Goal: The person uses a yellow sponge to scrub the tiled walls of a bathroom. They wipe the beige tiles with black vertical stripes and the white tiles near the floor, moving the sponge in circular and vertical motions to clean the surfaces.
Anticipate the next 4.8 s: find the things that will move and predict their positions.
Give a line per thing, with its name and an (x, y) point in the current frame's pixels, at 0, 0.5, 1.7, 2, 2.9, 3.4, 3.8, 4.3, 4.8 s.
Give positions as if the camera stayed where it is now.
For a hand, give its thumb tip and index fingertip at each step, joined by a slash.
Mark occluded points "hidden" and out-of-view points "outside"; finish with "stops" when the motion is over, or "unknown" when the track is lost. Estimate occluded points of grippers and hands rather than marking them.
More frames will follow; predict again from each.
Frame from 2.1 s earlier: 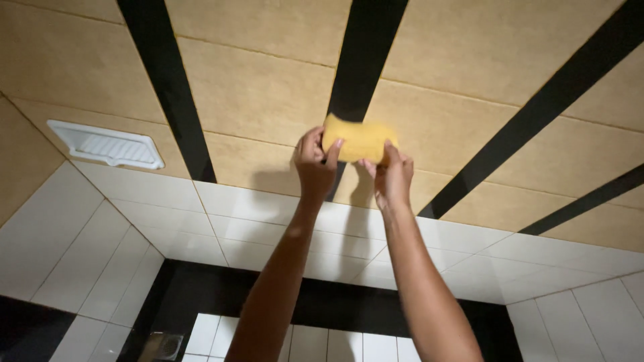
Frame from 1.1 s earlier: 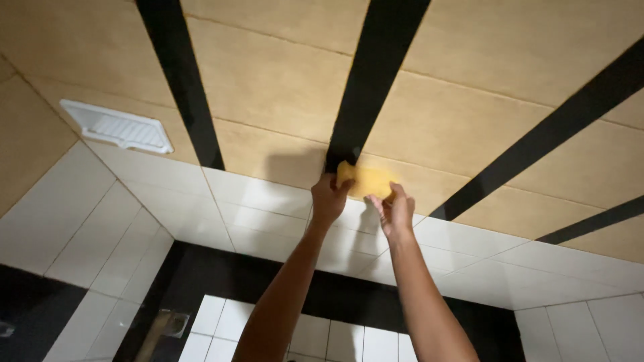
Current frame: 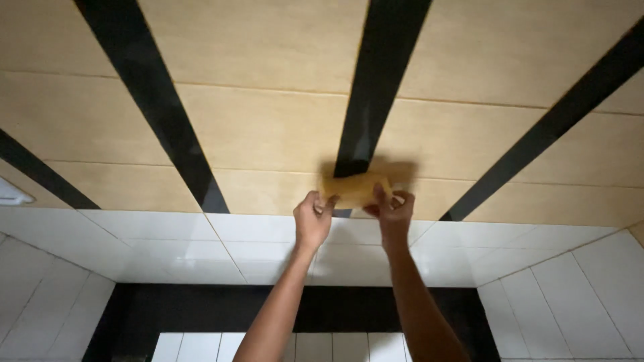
yellow sponge: (356, 190) (343, 190) (369, 107) outside (580, 30) outside (609, 58) (525, 79) (556, 58)
left hand: (336, 200)/(326, 198) (326, 210)/(320, 210) (302, 211)/(286, 173) (305, 206)/(291, 167) (322, 199)/(309, 163) (326, 200)/(314, 169) (324, 201)/(308, 170) (324, 203)/(307, 174) (341, 211)/(331, 175)
right hand: (378, 183)/(394, 192) (328, 199)/(372, 182) (353, 121)/(389, 74) (394, 24)/outside (459, 64)/outside (616, 80)/outside (516, 79)/(566, 41) (458, 96)/(487, 67) (484, 62)/(520, 32)

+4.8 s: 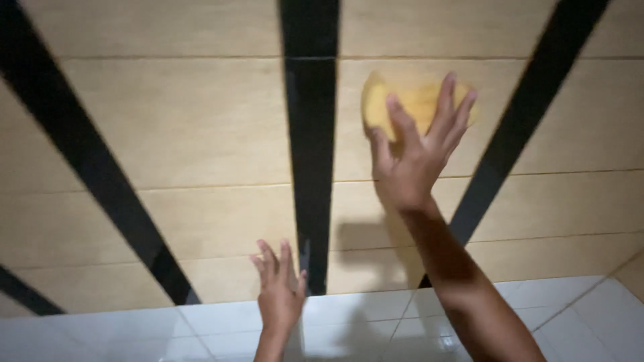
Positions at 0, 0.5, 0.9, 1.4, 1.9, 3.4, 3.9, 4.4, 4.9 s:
yellow sponge: (419, 111) (338, 138) (324, 67) (303, 91) (314, 56) (312, 60) (276, 56) (143, 55) (104, 63)
left hand: (301, 275)/(284, 241) (315, 262)/(303, 222) (299, 179)/(266, 132) (288, 128)/(269, 79) (285, 70)/(274, 28) (286, 84)/(280, 48) (251, 77)/(242, 42) (131, 79)/(96, 33) (88, 92)/(55, 54)
right hand: (374, 122)/(388, 98) (312, 168)/(305, 136) (297, 93)/(281, 57) (300, 124)/(308, 72) (331, 81)/(334, 41) (341, 96)/(332, 54) (305, 92)/(291, 46) (191, 92)/(147, 49) (149, 99)/(104, 59)

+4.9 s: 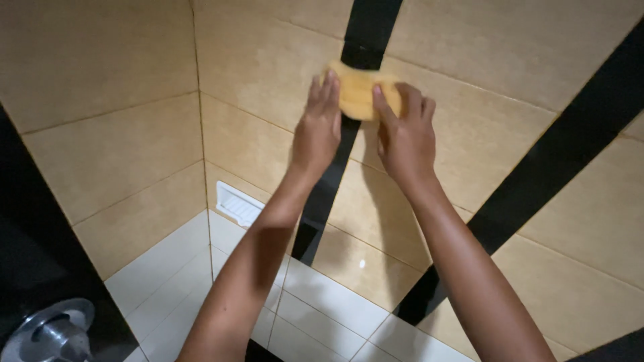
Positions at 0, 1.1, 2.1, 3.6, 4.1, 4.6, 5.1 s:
yellow sponge: (364, 94) (456, 151) (492, 199) (432, 189) (419, 239) (427, 242) (403, 284)
left hand: (336, 110)/(336, 80) (424, 155)/(434, 132) (473, 217)/(473, 183) (403, 189)/(412, 160) (393, 237)/(393, 219) (417, 244)/(404, 227) (394, 281)/(383, 267)
right hand: (381, 127)/(373, 92) (477, 177)/(471, 148) (500, 225)/(511, 203) (444, 212)/(446, 195) (419, 268)/(434, 246) (444, 247)/(461, 259) (414, 291)/(428, 299)

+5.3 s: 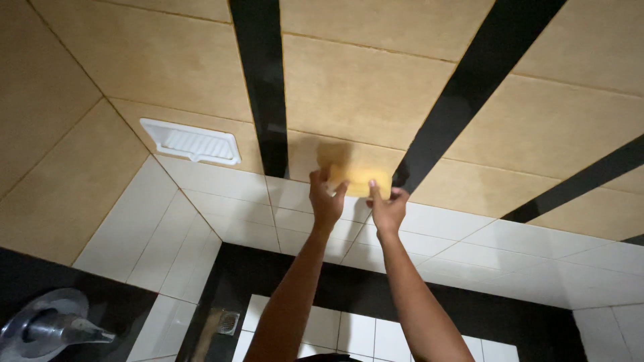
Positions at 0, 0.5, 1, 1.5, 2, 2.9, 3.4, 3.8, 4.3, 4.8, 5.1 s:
yellow sponge: (359, 181) (372, 169) (381, 165) (366, 191) (382, 139) (373, 149) (375, 149) (364, 117) (341, 119) (367, 83) (358, 75)
left hand: (350, 179)/(329, 170) (360, 168)/(343, 170) (369, 167)/(352, 165) (355, 193)/(343, 192) (364, 137)/(349, 138) (351, 170)/(347, 158) (311, 173)/(299, 154) (299, 167)/(298, 164) (294, 152)/(297, 157) (291, 155)/(292, 155) (279, 150)/(281, 145)
right hand: (373, 183)/(391, 191) (387, 170)/(387, 179) (400, 166)/(396, 176) (380, 190)/(379, 200) (404, 139)/(399, 150) (355, 151)/(391, 127) (362, 167)/(379, 132) (352, 135)/(380, 94) (337, 141)/(341, 110) (358, 103)/(377, 64) (348, 98)/(365, 60)

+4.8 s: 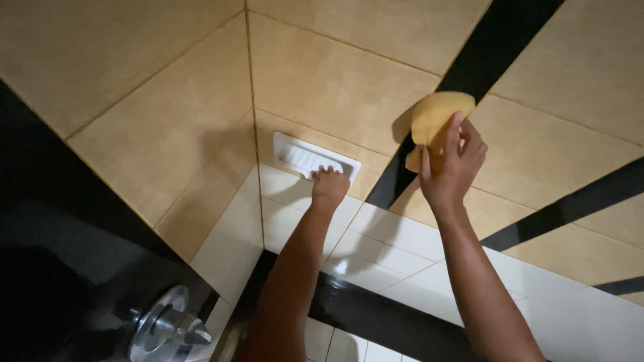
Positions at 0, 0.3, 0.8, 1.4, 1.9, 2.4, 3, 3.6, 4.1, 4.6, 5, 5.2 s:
yellow sponge: (439, 127) (429, 118) (411, 141) (412, 127) (438, 107) (420, 91) (484, 40) outside outside (430, 41) (434, 55) (427, 55)
left hand: (337, 181)/(337, 181) (327, 175)/(328, 171) (330, 187)/(328, 170) (330, 188)/(326, 175) (331, 181)/(328, 177) (332, 180)/(328, 174) (329, 189)/(328, 176) (331, 187)/(328, 173) (328, 185)/(325, 168) (326, 180)/(324, 167) (349, 160)/(338, 158) (373, 135)/(369, 98)
right hand: (423, 143)/(456, 112) (412, 136)/(443, 106) (402, 156)/(418, 130) (406, 148)/(417, 121) (432, 125)/(438, 102) (429, 102)/(415, 83) (463, 66)/(465, 24) outside (464, 4)/outside (409, 54)/(394, 39) (405, 77)/(398, 52) (402, 92)/(399, 48)

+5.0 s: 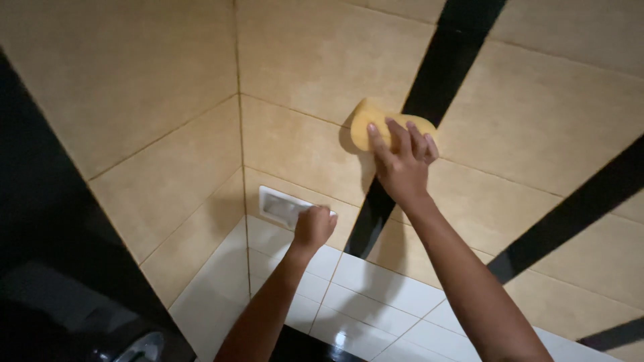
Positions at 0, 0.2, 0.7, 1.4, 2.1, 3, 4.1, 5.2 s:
yellow sponge: (392, 131) (388, 131) (386, 130) (416, 89) (436, 121) (400, 87) (367, 103) (337, 61)
left hand: (335, 217)/(325, 216) (353, 193)/(347, 163) (386, 133)/(399, 111) (402, 108)/(446, 78) (439, 133)/(468, 114) (394, 96)/(429, 76) (366, 112)/(391, 96) (318, 70)/(326, 35)
right hand: (374, 146)/(365, 129) (372, 158)/(365, 126) (425, 154)/(461, 109) (471, 181)/(537, 137) (474, 179)/(534, 136) (473, 183)/(536, 142) (383, 136)/(389, 100) (361, 72)/(365, 66)

